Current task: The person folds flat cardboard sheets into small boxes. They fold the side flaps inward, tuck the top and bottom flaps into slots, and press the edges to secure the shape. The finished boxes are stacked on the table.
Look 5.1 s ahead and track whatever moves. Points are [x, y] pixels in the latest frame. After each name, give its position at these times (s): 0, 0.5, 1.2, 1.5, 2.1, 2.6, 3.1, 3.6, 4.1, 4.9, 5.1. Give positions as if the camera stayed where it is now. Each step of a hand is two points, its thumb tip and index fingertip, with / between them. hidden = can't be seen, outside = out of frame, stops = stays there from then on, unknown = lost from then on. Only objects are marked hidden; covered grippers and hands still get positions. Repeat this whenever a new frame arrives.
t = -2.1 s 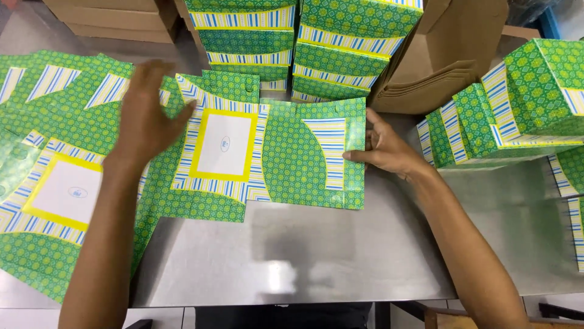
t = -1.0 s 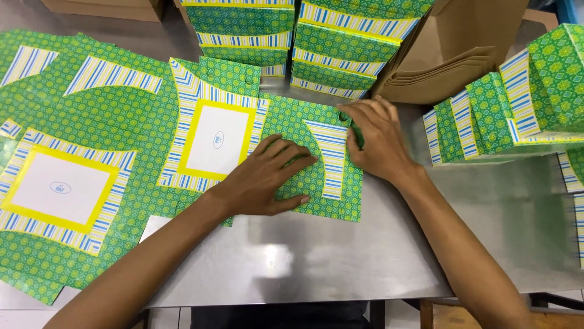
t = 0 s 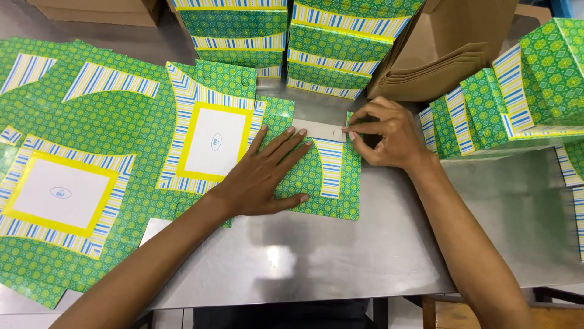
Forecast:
left hand: [308, 200]/[312, 147] [310, 200]/[314, 148] [310, 200]/[310, 147] [311, 199]/[311, 147] [311, 201]/[314, 150] [308, 219]/[315, 162] [306, 219]/[314, 182] [307, 226]/[324, 171] [312, 200]/[312, 190] [310, 187]/[312, 152] [312, 186]/[313, 152]
right hand: [351, 130]/[348, 133] [322, 140]/[306, 126] [345, 127]/[351, 141] [346, 121]/[352, 140] [316, 135]/[299, 124] [318, 132]/[301, 119] [322, 133]/[313, 118] [341, 112]/[334, 100] [331, 135]/[323, 133] [347, 133]/[344, 120] [339, 133]/[340, 116]

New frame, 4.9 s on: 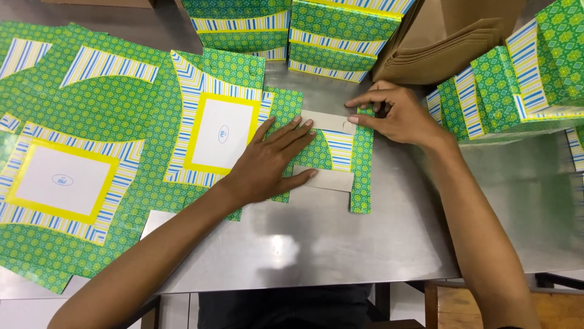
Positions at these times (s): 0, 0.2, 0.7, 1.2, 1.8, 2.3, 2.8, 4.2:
right hand: [353, 117]/[350, 104] [344, 117]/[346, 100] [311, 115]/[347, 99] [347, 188]/[336, 111] [331, 196]/[329, 106] [298, 183]/[327, 103] [332, 191]/[331, 111] [317, 185]/[324, 105]

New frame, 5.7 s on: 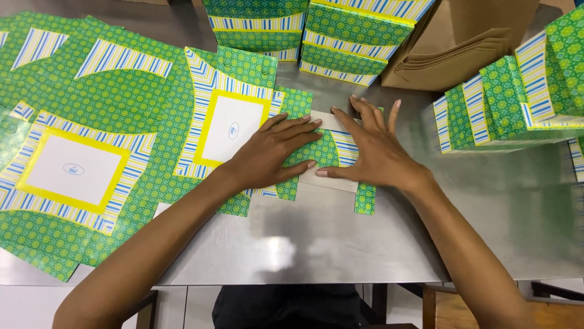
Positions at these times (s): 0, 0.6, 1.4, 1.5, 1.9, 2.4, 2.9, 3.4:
green patterned cardboard box blank: [271, 139] [272, 138] [275, 134] [277, 135] [267, 131] [269, 130] stops
left hand: [315, 165]/[321, 140] [315, 192]/[320, 168] [330, 188]/[336, 184] [330, 188]/[339, 183] [320, 185]/[336, 176] [328, 164]/[342, 150] [268, 134]/[330, 117] [267, 146]/[306, 105]
right hand: [319, 177]/[334, 112] [355, 118]/[349, 113] [358, 114]/[350, 108] [359, 116]/[351, 107] [354, 127]/[336, 126] [356, 126]/[344, 144] [366, 117]/[341, 114] [339, 169]/[337, 120]

